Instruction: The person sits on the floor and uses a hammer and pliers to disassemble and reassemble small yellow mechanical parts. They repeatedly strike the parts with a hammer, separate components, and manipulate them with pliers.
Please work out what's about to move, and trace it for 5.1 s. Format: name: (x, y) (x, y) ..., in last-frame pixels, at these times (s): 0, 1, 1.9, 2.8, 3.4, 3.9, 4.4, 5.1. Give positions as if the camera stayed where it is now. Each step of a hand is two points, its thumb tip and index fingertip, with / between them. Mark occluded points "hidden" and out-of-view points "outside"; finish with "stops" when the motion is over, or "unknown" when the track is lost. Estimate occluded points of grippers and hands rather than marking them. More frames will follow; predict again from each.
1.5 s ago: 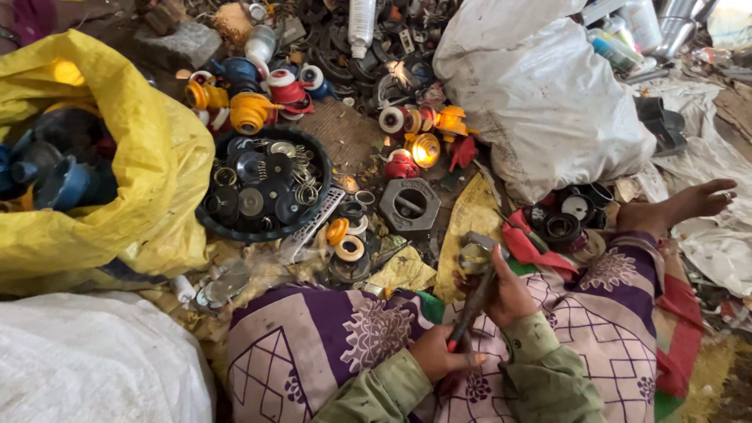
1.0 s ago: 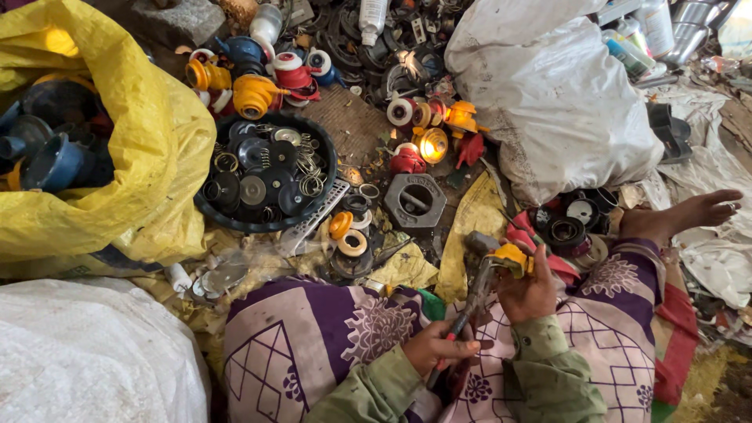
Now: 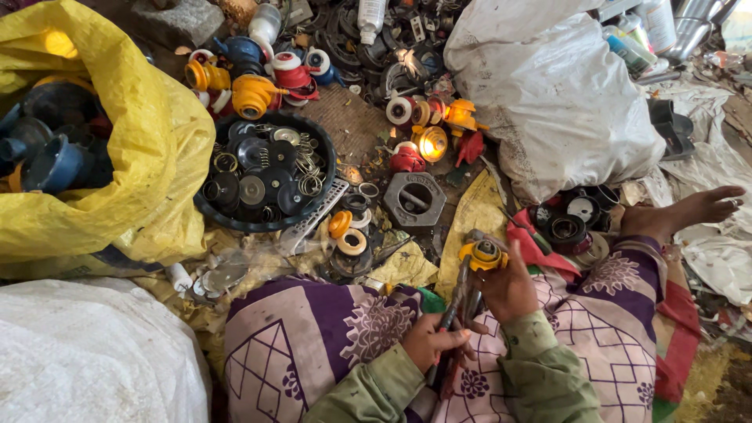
yellow plastic regulator part: (484, 254) (468, 256) hidden (482, 241) (500, 252) (474, 243) (388, 238) (385, 223)
red-handled pliers: (455, 308) (455, 304) (412, 300) (465, 301) (465, 303) (455, 295) (393, 285) (388, 274)
small sledge hammer: (475, 294) (475, 294) (475, 294) (475, 294) (475, 294) (475, 294) (475, 294) (490, 269)
left hand: (463, 333)/(463, 340) (461, 331)/(467, 334) (437, 314)/(439, 307) (459, 350)/(463, 345) (443, 350)/(449, 348) (442, 343)/(458, 341) (401, 300)/(414, 296) (388, 269)/(397, 274)
right hand: (520, 243)/(483, 236) (502, 246)/(477, 243) (439, 258)/(450, 247) (486, 256)/(483, 239) (518, 253)/(504, 237) (488, 249)/(479, 232) (489, 295)/(484, 288) (491, 281)/(481, 289)

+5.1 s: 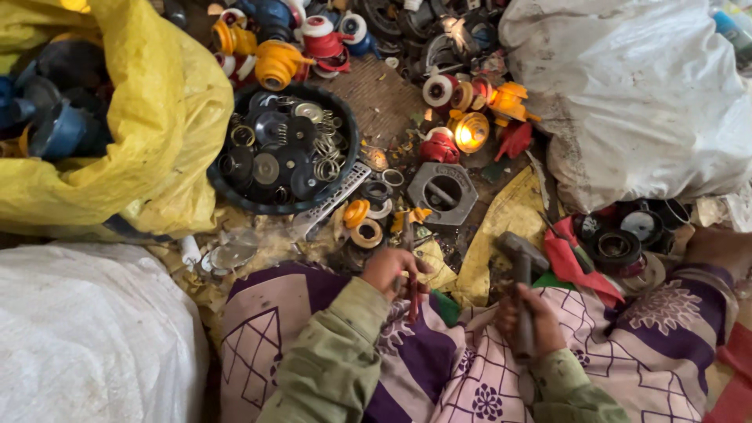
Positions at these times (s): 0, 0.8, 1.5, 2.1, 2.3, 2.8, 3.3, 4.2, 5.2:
yellow plastic regulator part: (411, 217) (405, 217) (407, 186) (419, 209) (419, 209) (419, 209) (424, 218) (422, 223) (421, 215)
red-handled pliers: (410, 268) (410, 257) (410, 239) (428, 321) (420, 311) stops
small sledge hammer: (523, 282) (411, 263) (443, 266) (534, 328) (543, 323) (533, 285) (519, 278) (513, 281) (505, 287)
left hand: (410, 264)/(419, 270) (412, 265)/(418, 268) (418, 258)/(423, 254) (442, 305)/(424, 294) (414, 245)/(400, 228) (406, 226)/(408, 208) (420, 230)/(405, 212) (425, 239)/(401, 222) (417, 236)/(404, 221)
right hand: (522, 290)/(510, 296) (478, 292)/(491, 263) (484, 287)/(501, 256) (513, 317)/(517, 333) (510, 324)/(509, 332) (496, 318)/(501, 331) (495, 316)/(497, 328) (497, 313)/(495, 326) (502, 306)/(495, 303)

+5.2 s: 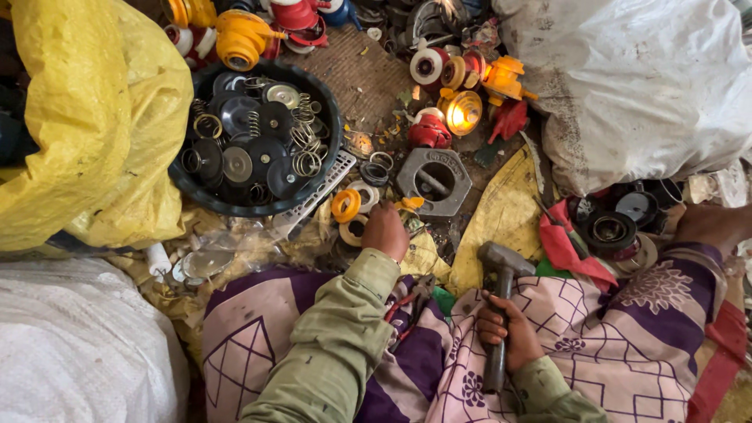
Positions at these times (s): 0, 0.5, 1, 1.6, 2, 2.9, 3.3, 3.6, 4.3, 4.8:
yellow plastic regulator part: (409, 204) (412, 199) (412, 199) (412, 199) (412, 199) (394, 198) (426, 223) (442, 223) (391, 223) (396, 220)
red-handled pliers: (412, 303) (412, 303) (419, 285) (429, 272) (377, 292) (381, 255) (409, 287) (397, 293) (375, 273) (380, 268)
small sledge hammer: (502, 290) (501, 290) (506, 290) (534, 297) (511, 299) (493, 265) (493, 265) (490, 277) (486, 301) (493, 296)
left hand: (405, 227)/(391, 211) (412, 256)/(409, 254) (428, 297)/(402, 291) (412, 259)/(433, 251) (380, 272)/(384, 268) (393, 257)/(393, 266) (406, 276)/(402, 279) (395, 292)/(414, 274) (379, 268)/(394, 239) (377, 259)/(389, 233)
right hand: (496, 300)/(488, 297) (493, 294)/(487, 295) (482, 288)/(478, 300) (492, 294)/(482, 313) (484, 312)/(481, 312) (411, 192)/(416, 191) (458, 221)/(454, 220) (477, 226)/(472, 221) (488, 269)/(495, 253) (504, 301)/(486, 305)

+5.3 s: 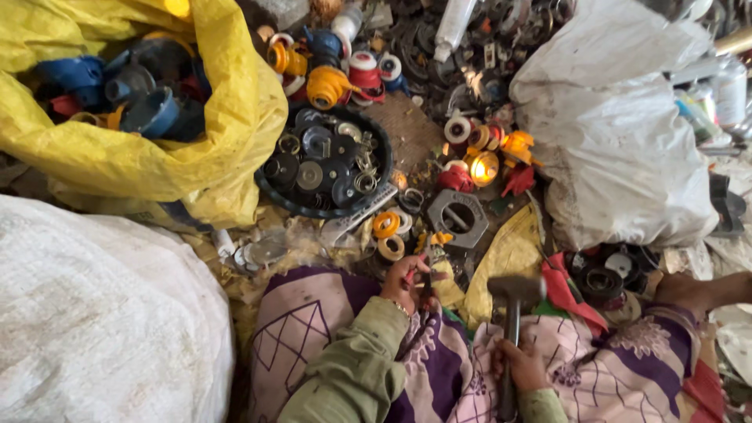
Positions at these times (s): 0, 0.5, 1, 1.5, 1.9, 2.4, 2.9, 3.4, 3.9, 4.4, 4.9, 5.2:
yellow plastic regulator part: (437, 240) (441, 240) (413, 187) (413, 187) (413, 187) (451, 191) (443, 297) (437, 294) (440, 306) (443, 314) stops
red-handled pliers: (423, 274) (425, 274) (425, 280) hidden hidden hidden hidden (425, 340) stops
small sledge hammer: (513, 320) (544, 297) (526, 277) (506, 299) (505, 302) (504, 307) stops
left hand: (422, 266)/(426, 253) (423, 267)/(433, 258) (435, 269)/(434, 277) (445, 324)/(437, 317) (462, 313)/(443, 310) (418, 246)/(420, 242) (430, 259)/(437, 272) (429, 251)/(434, 272) (446, 266)/(443, 282) (464, 279)/(448, 294) (453, 284)/(440, 295) (445, 282)/(434, 290)
right hand: (500, 338)/(501, 335) (499, 306)/(506, 304) (512, 306)/(518, 318) (500, 298)/(521, 289) (418, 204)/(433, 180) (452, 208)/(462, 203) (453, 294)/(464, 297) (451, 289)/(452, 307) (447, 310)/(454, 323) (462, 327)/(441, 342) (440, 333)/(445, 360) (435, 336)/(448, 352)

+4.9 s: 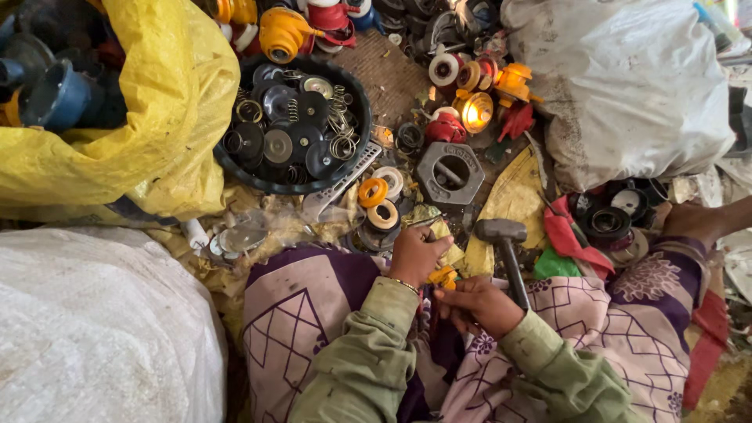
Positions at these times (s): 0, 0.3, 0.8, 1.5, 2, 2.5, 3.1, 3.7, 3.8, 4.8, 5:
yellow plastic regulator part: (443, 277) (442, 278) (445, 279) (445, 261) (438, 268) (438, 284) (443, 284) (445, 285) (442, 284) (449, 281) (448, 281)
left hand: (453, 237)/(439, 251) (444, 237)/(433, 246) (450, 243)/(445, 242) (447, 225)/(441, 237) (430, 223)/(438, 232) (450, 246)/(439, 258) (460, 242)/(447, 259) (450, 247)/(438, 257) (446, 245)/(434, 253) (463, 243)/(443, 255) (460, 238)/(446, 254)
right hand: (443, 292)/(451, 318) (438, 295)/(453, 309) (441, 296)/(458, 288) (466, 264)/(450, 284) (459, 266)/(449, 283) (443, 299)/(441, 310) (444, 293)/(431, 316) (434, 302)/(443, 321) (436, 301)/(446, 309) (463, 278)/(458, 299) (461, 282)/(461, 300)

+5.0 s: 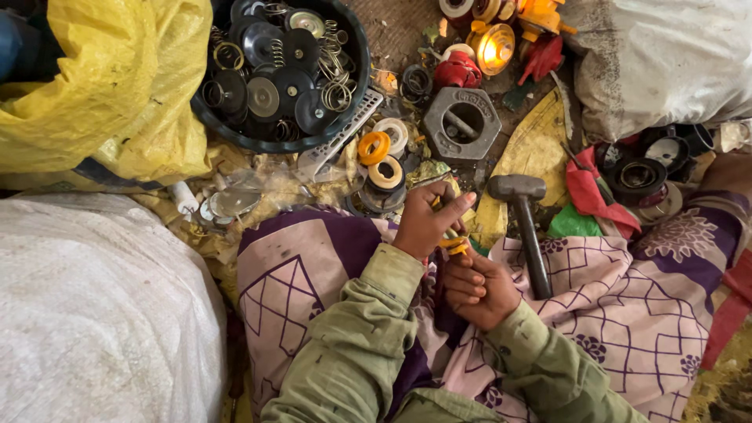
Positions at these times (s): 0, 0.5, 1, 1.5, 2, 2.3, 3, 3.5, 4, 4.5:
yellow plastic regulator part: (455, 244) (454, 240) (449, 231) (448, 246) (452, 243) (454, 254) (457, 260) (458, 249) (454, 249) (452, 240)
left hand: (469, 196)/(453, 214) (454, 181)/(448, 210) (446, 175)/(446, 200) (464, 190)/(454, 212) (468, 199)/(452, 216) (481, 214)/(465, 228) (473, 210)/(457, 223) (477, 203)/(465, 218) (467, 205)/(456, 219) (454, 203)/(435, 210)
right hand: (470, 242)/(470, 262) (465, 243)/(459, 250) (465, 240)/(461, 251) (472, 253)/(461, 277) (473, 250)/(466, 266) (470, 261)/(460, 273) (456, 264)/(456, 276) (475, 253)/(458, 276) (449, 267)/(450, 292) (450, 263)/(463, 253)

